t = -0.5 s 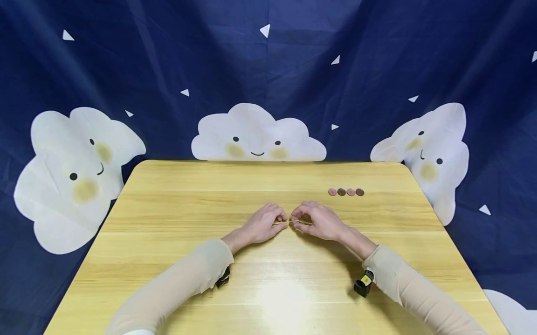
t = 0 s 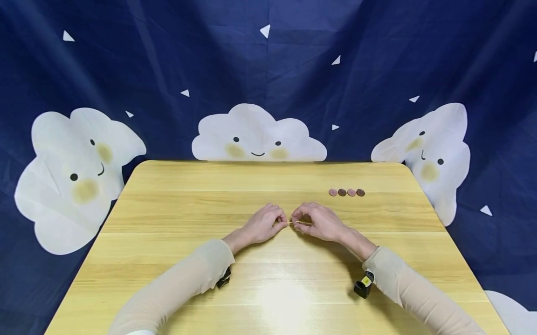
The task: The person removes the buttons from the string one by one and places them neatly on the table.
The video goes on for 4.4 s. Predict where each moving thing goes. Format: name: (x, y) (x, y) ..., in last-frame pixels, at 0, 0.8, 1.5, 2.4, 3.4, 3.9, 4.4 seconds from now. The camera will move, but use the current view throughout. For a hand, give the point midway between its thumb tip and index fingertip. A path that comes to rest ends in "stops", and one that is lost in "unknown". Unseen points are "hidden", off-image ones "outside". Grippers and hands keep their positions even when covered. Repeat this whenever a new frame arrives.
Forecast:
pinkish-brown round button: (291, 221) (296, 221) (300, 221) (305, 222) (316, 221) (327, 219) (347, 213)
left hand: (285, 226) (279, 226) (272, 226) (266, 227) stops
right hand: (293, 225) (298, 224) (302, 224) (307, 224) (316, 223) (329, 222) (350, 214)

